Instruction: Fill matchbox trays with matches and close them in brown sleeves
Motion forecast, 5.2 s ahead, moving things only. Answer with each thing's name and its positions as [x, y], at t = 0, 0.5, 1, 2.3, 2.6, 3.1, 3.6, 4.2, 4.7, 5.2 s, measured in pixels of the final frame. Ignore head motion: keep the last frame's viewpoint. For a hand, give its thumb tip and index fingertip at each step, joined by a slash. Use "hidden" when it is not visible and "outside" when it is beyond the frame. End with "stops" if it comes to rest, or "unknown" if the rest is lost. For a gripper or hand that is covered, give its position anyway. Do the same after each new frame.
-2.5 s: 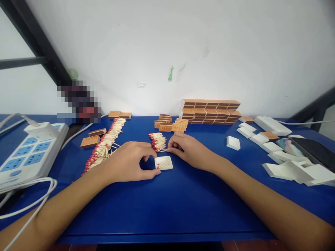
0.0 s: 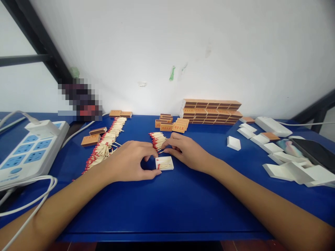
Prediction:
right hand: [166, 150]/[163, 150] [167, 151]/[168, 153] [166, 148]/[166, 148] [170, 149]/[172, 152] [166, 153]/[168, 155] [171, 149]/[173, 151] [171, 151]/[176, 154] [172, 152]/[178, 154] [172, 152]/[177, 154] [169, 152]/[171, 154]

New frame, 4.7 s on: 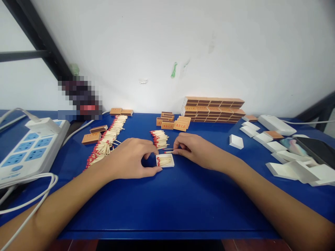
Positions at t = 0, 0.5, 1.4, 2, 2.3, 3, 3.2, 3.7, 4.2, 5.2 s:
right hand: [173, 150]/[178, 153] [170, 150]/[173, 152] [168, 149]/[169, 151] [168, 150]/[169, 152] [170, 147]/[171, 148] [171, 150]/[174, 154] [170, 151]/[169, 152] [172, 147]/[174, 151] [168, 152]/[169, 153] [171, 146]/[172, 149]

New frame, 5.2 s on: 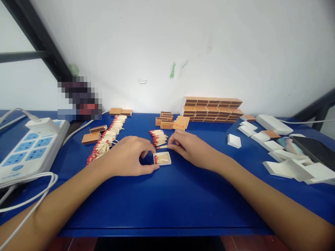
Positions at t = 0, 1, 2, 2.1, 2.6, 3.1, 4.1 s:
red-tipped match: [163, 147] [162, 155] hidden hidden hidden hidden hidden
right hand: [170, 146]/[171, 149] [168, 151]/[170, 154] [169, 147]/[169, 150] [169, 146]/[170, 149] [168, 147]/[164, 147] stops

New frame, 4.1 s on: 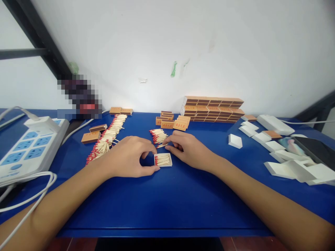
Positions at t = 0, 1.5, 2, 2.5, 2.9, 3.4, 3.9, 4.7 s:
red-tipped match: hidden [163, 144] [163, 144] [165, 143] [168, 141] [168, 147] [163, 155] hidden
right hand: [168, 147]/[164, 147] [171, 144]/[168, 143] [169, 143]/[170, 145] [173, 140]/[173, 144] [178, 138]/[178, 141] [176, 144]/[177, 148] [170, 155]/[171, 159] [169, 145]/[170, 147]

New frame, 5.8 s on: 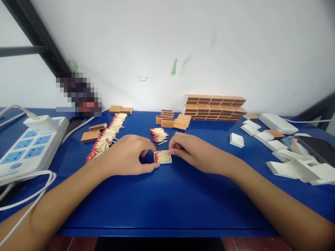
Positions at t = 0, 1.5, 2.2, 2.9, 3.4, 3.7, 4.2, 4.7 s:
red-tipped match: hidden [166, 144] [166, 144] [165, 144] [164, 146] [162, 153] hidden hidden
right hand: [170, 149]/[174, 154] [181, 133]/[176, 133] [175, 134]/[169, 133] [169, 143]/[169, 143] [170, 144]/[171, 147] [167, 151]/[167, 153] [167, 145]/[165, 146] [167, 143]/[165, 143]

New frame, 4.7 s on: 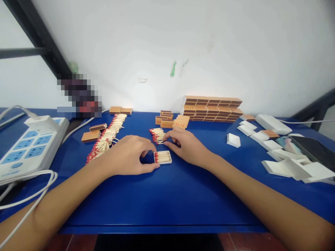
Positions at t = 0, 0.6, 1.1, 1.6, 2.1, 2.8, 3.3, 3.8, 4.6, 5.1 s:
red-tipped match: hidden [162, 145] [164, 143] [163, 154] hidden hidden hidden hidden hidden hidden
red-tipped match: hidden hidden hidden hidden hidden [160, 144] [162, 144] [163, 154] hidden hidden
red-tipped match: hidden hidden hidden hidden hidden hidden hidden hidden [160, 143] [162, 153]
right hand: [167, 143]/[164, 143] [168, 145]/[170, 147] [168, 143]/[171, 145] [167, 155]/[170, 159] [169, 144]/[170, 146] [167, 143]/[169, 144] [168, 142]/[170, 144] [168, 152]/[172, 156] [167, 143]/[169, 144] [168, 154]/[170, 156]

